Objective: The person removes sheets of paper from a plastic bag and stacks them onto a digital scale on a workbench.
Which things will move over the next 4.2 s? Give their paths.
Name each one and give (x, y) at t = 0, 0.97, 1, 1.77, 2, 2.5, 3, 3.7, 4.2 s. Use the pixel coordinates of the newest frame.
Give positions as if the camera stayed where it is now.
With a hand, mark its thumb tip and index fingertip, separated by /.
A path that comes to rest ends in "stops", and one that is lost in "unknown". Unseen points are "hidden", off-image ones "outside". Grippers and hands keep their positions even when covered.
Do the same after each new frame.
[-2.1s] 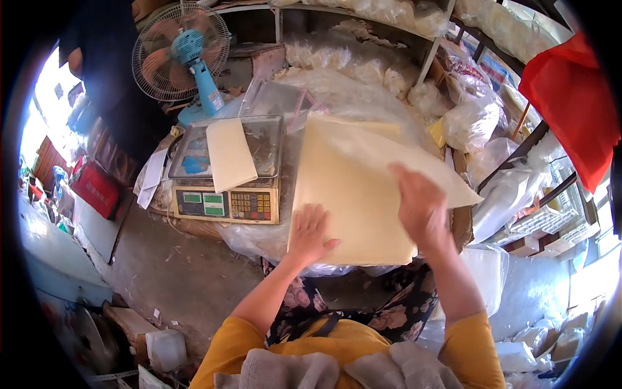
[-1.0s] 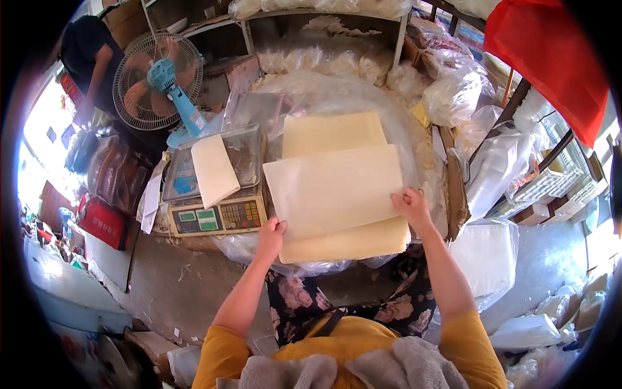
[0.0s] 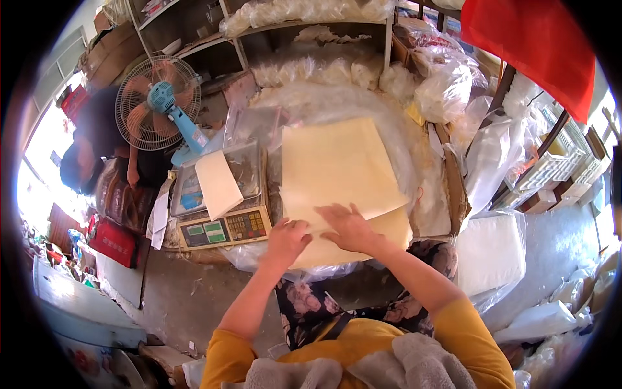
cream paper sheet: (340, 190) (337, 207) (337, 207) (342, 206) (342, 209) (339, 208) (315, 207) (212, 180) (221, 179)
left hand: (305, 239)/(301, 223) (321, 236)/(315, 215) (318, 236)/(313, 216) (330, 211)/(318, 195) (332, 212)/(319, 194) (330, 211)/(320, 195) (331, 238)/(316, 224) (218, 194)/(210, 179) (221, 190)/(211, 181)
right hand: (335, 224)/(329, 205) (369, 229)/(371, 201) (370, 231)/(369, 203) (369, 205)/(374, 187) (363, 214)/(361, 193) (362, 212)/(360, 193) (348, 237)/(348, 225) (356, 243)/(348, 233) (358, 245)/(350, 233)

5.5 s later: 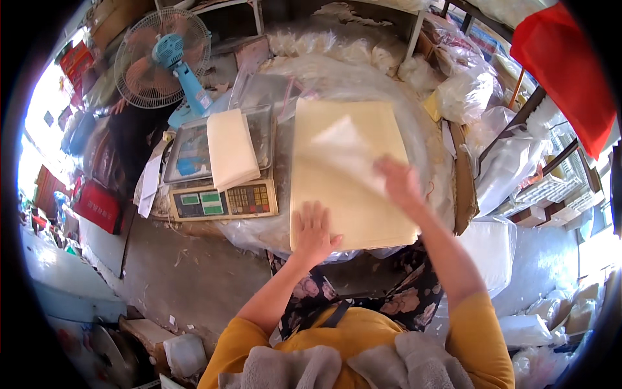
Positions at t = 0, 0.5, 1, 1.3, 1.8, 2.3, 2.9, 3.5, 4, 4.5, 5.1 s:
cream paper sheet: (348, 156) (358, 184) (344, 195) (347, 185) (345, 185) (323, 199) (337, 204) (348, 208) (348, 199) (349, 204) (229, 128)
left hand: (338, 238)/(327, 210) (305, 221)/(311, 208) (287, 219)/(289, 214) (311, 210)/(299, 186) (316, 225)/(310, 198) (288, 201)/(259, 182) (325, 222)/(314, 191) (313, 219)/(307, 201) (335, 199)/(323, 178) (339, 211)/(323, 193) (227, 155)/(206, 131)
right hand: (379, 176)/(374, 164) (373, 254)/(362, 244) (409, 220)/(409, 217) (397, 203)/(405, 203) (367, 209)/(369, 189) (369, 224)/(359, 211) (377, 214)/(386, 199) (386, 222)/(384, 205) (371, 196)/(377, 174) (384, 202)/(392, 185) (338, 213)/(336, 195)

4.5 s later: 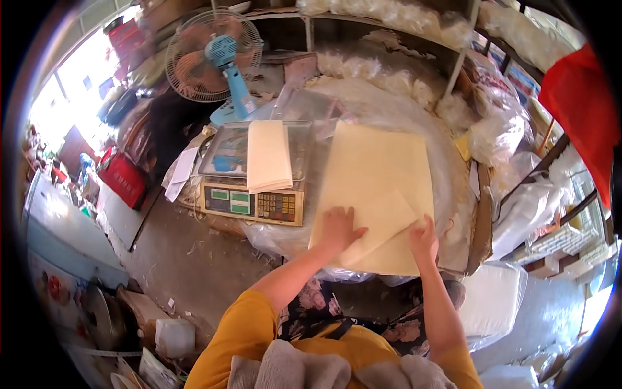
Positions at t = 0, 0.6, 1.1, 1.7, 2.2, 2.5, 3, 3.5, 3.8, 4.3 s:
cream paper sheet: (374, 229) (275, 134) (269, 152) stops
cream paper sheet: hidden (374, 197) (374, 197) (374, 197) (375, 201) (376, 202) (389, 198) (380, 230) (377, 212) (378, 211)
left hand: (364, 233)/(352, 213) (270, 159)/(253, 133) (262, 162)/(247, 147) (264, 166)/(259, 151) (314, 232)/(308, 211) (346, 261)/(351, 240) (352, 250)/(349, 224) (319, 236)/(319, 235) (335, 223)/(326, 209) (339, 245)/(339, 221)
right hand: (408, 233)/(418, 218) (362, 234)/(364, 217) (380, 256)/(377, 248) (360, 257)/(358, 249) (345, 243)/(343, 241) (355, 248)/(361, 228) (394, 244)/(383, 228) (446, 268)/(438, 253) (420, 236)/(425, 228) (394, 239)/(400, 221)

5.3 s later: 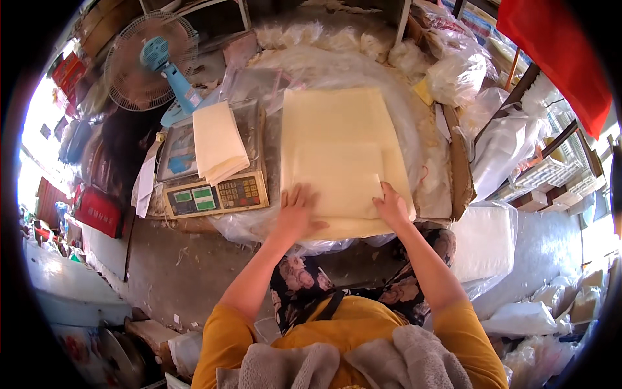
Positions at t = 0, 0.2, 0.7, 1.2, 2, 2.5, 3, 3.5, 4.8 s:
cream paper sheet: (335, 190) (333, 189) (343, 183) (338, 188) (222, 138) (217, 137) stops
cream paper sheet: hidden hidden hidden hidden (338, 160) (336, 164) (341, 164) (340, 154) (338, 176)
left hand: (319, 218)/(311, 191) (311, 216)/(311, 191) (317, 188)/(304, 171) (320, 191)/(300, 170) (213, 154)/(204, 140) (285, 219)/(277, 203) (334, 225)/(330, 204) (312, 209)/(297, 184) (323, 222)/(313, 191)
right hand: (373, 201)/(379, 186) (364, 207)/(368, 173) (374, 187)/(386, 186) (356, 194)/(359, 177) (356, 218)/(352, 200) (317, 232)/(315, 227) (360, 202)/(356, 191) (366, 226)/(351, 213) (377, 194)/(381, 170)

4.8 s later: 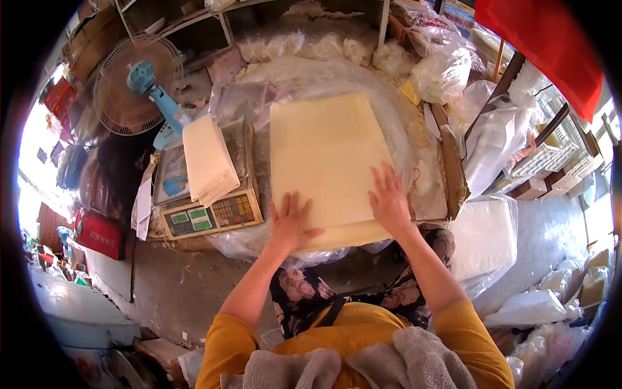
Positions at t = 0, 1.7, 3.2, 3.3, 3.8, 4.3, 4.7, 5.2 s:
cream paper sheet: (332, 185) (336, 200) (342, 204) (342, 203) (341, 198) (266, 148) (213, 151) (204, 150)
left hand: (320, 232)/(308, 201) (298, 221)/(291, 209) (314, 206)/(307, 191) (315, 205)/(308, 191) (322, 209)/(314, 193) (264, 192)/(235, 166) (204, 166)/(194, 152) (272, 231)/(261, 216)
right hand: (372, 200)/(375, 176) (373, 215)/(372, 203) outside outside (349, 218)/(349, 203) (332, 198)/(333, 179) (344, 224)/(340, 213) (314, 244)/(312, 241)

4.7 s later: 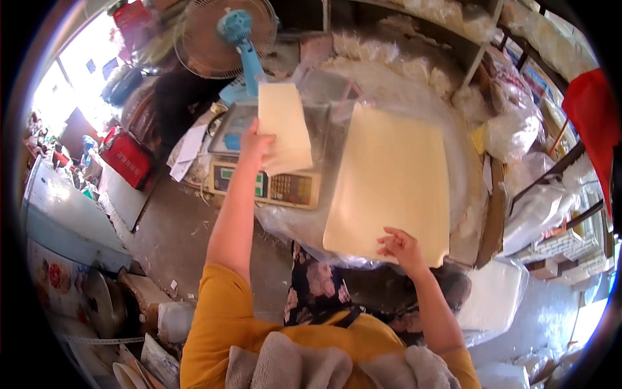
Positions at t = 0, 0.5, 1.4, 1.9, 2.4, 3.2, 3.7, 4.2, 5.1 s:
cream paper sheet: (391, 183) (391, 183) (389, 187) (390, 188) (411, 183) (397, 204) (383, 198) (393, 199) (378, 208)
left hand: (271, 137)/(264, 120) (320, 223)/(314, 205) (324, 233)/(315, 213) (350, 248)/(355, 234) (355, 242)/(353, 219) (324, 204)/(323, 203) (360, 235)/(357, 205) (338, 222)/(342, 206) (350, 232)/(354, 205)
right hand: (386, 239)/(384, 228) (352, 248)/(352, 245) (352, 233)/(354, 235) (368, 239)/(368, 225) (414, 226)/(406, 210) (448, 242)/(449, 227) (420, 217)/(434, 203) (380, 223)/(381, 202) (397, 228)/(414, 200)

